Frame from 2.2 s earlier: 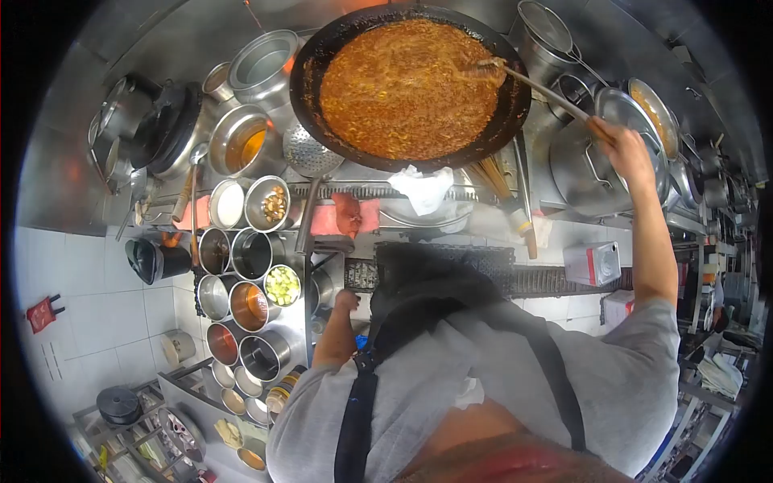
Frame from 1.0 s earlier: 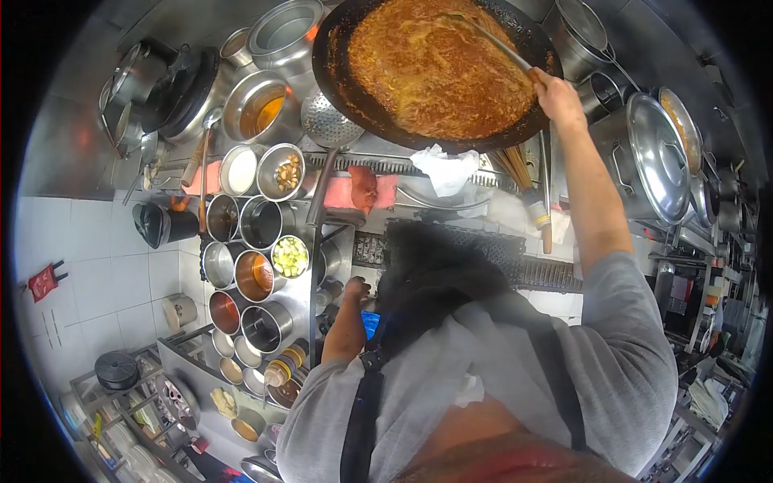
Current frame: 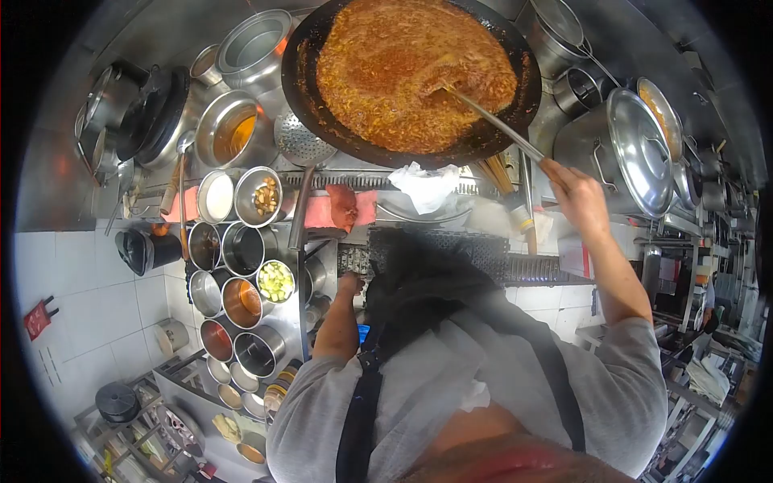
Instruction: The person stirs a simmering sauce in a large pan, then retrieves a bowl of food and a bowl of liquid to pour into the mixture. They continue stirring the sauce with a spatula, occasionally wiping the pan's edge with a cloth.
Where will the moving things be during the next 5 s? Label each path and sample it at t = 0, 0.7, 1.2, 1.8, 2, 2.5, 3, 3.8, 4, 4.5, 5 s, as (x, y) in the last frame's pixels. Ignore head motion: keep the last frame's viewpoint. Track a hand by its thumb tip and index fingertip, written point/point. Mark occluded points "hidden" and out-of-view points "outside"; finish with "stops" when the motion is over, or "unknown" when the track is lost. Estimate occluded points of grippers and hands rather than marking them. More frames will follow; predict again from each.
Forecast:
long metal spatula with wooden handle: (498, 123) (463, 55) (561, 80) (506, 134) (470, 115) (448, 58) (551, 80) (445, 114) (421, 89) (389, 54) (414, 109)
left hand: (363, 279)/(360, 278) (359, 298)/(357, 292) (355, 305)/(355, 299) (360, 282)/(361, 281) (360, 289)/(359, 290) (361, 292)/(358, 285) (358, 296)/(356, 294) (351, 300)/(351, 295) (350, 296)/(349, 296) (356, 294)/(356, 289) (355, 297)/(353, 297)
right hand: (556, 178)/(548, 158) (501, 88)/(498, 70) (606, 123)/(602, 104) (569, 192)/(566, 168) (533, 164)/(525, 141) (495, 92)/(490, 73) (597, 115)/(593, 95) (521, 167)/(513, 138) (491, 136)/(485, 109) (446, 96)/(444, 73) (499, 157)/(486, 125)

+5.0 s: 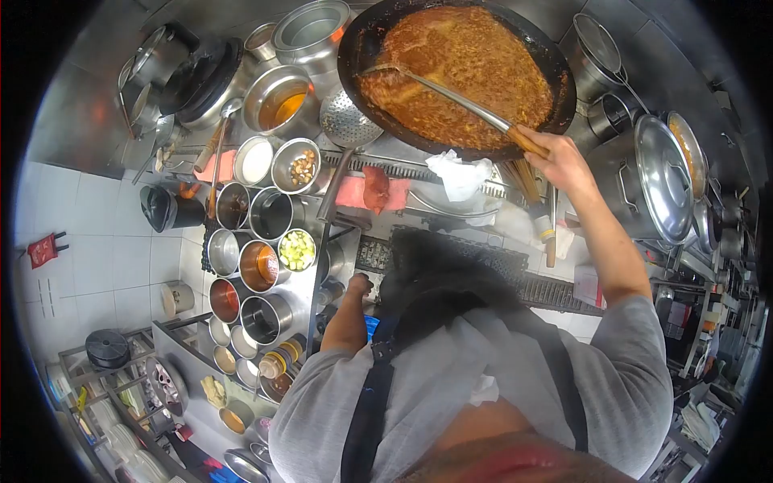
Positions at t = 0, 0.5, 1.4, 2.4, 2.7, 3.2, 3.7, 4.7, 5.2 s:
long metal spatula with wooden handle: (459, 99) (534, 153) (510, 127) (590, 105) (597, 158) (510, 113) (519, 62) (558, 163) (457, 91)
left hand: (371, 284)/(368, 284) (370, 284)/(368, 281) (369, 288)/(368, 284) (361, 291)/(362, 286) (376, 272)/(375, 267) (374, 284)/(374, 279) (370, 295)/(367, 291) (380, 273)/(379, 270) (362, 297)/(364, 291)
right hand: (531, 152)/(522, 122) (610, 226)/(605, 196) (549, 182)/(543, 160) (631, 156)/(626, 134) (644, 222)/(642, 197) (547, 162)/(542, 141) (553, 104)/(547, 88) (642, 223)/(638, 197) (519, 143)/(514, 116)

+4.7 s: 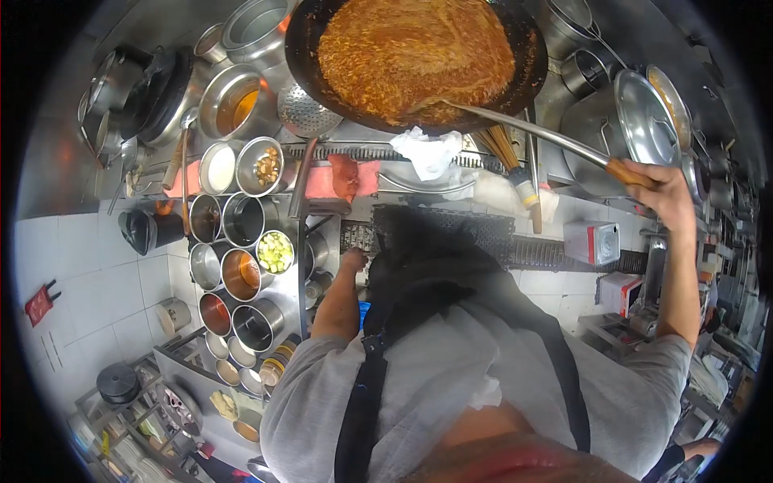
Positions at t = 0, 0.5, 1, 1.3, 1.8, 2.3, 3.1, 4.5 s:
long metal spatula with wooden handle: (534, 129) (413, 63) (477, 28) (550, 54) (543, 116) (475, 61) (584, 77) (455, 24)
left hand: (365, 258)/(362, 255) (350, 286)/(351, 280) (351, 283)/(350, 278) (354, 276)/(352, 271) (362, 259)/(364, 254) (356, 272)/(356, 268) (358, 270)/(359, 267) (358, 286)/(355, 281)
right hand: (632, 188)/(626, 160) (488, 111)/(480, 82) (523, 67)/(519, 48) (601, 105)/(595, 83) (613, 186)/(603, 159) (523, 108)/(512, 85) (640, 147)/(638, 124) (497, 54)/(491, 36)

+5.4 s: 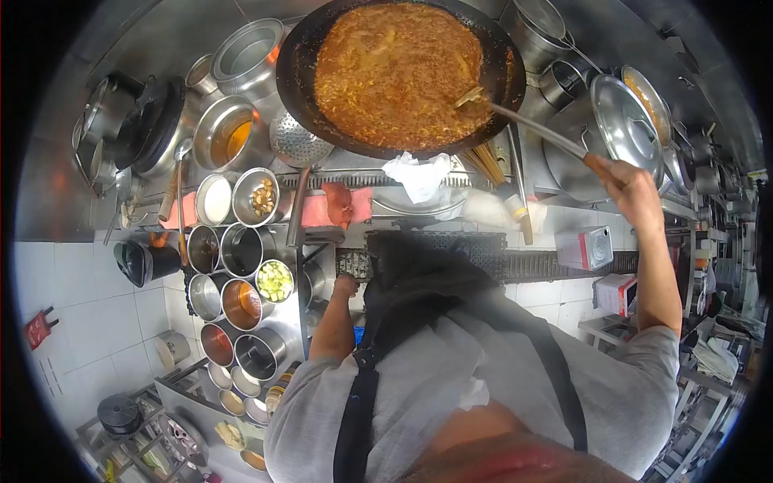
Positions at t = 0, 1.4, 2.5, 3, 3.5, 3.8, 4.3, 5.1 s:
long metal spatula with wooden handle: (537, 127) (464, 102) (424, 139) (467, 152) (526, 161) (511, 160) (444, 99) (512, 56)
left hand: (355, 289)/(355, 286) (359, 301)/(357, 298) (358, 301)/(355, 302) (357, 290)/(355, 292) (357, 288)/(353, 289) (363, 287)/(359, 287) (351, 305)/(352, 296) (351, 309)/(350, 304)
right hand: (606, 179)/(597, 152) (499, 148)/(495, 126) (513, 197)/(490, 173) (552, 225)/(534, 193) (611, 244)/(601, 205) (591, 225)/(578, 196) (498, 139)/(489, 119) (554, 92)/(547, 77)

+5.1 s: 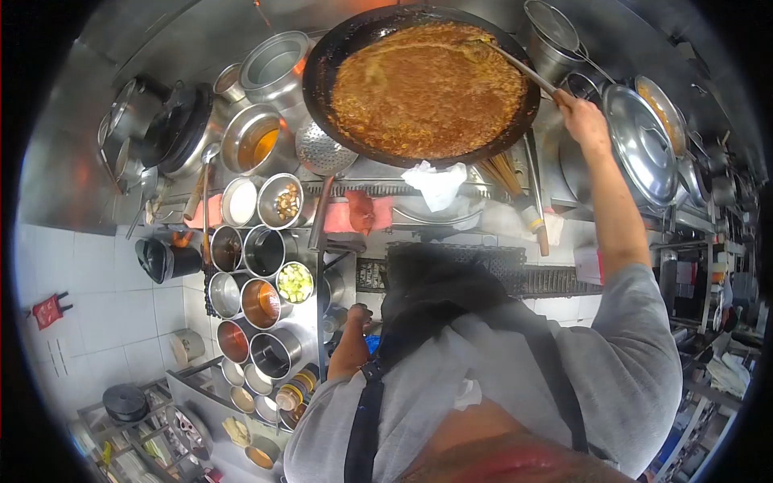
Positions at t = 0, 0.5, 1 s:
long metal spatula with wooden handle: (524, 69) (553, 139) (465, 105)
left hand: (369, 316)/(368, 311) (380, 286)/(377, 285) (372, 308)/(372, 303)
right hand: (565, 103)/(558, 88) (615, 186)/(610, 163) (512, 144)/(504, 125)

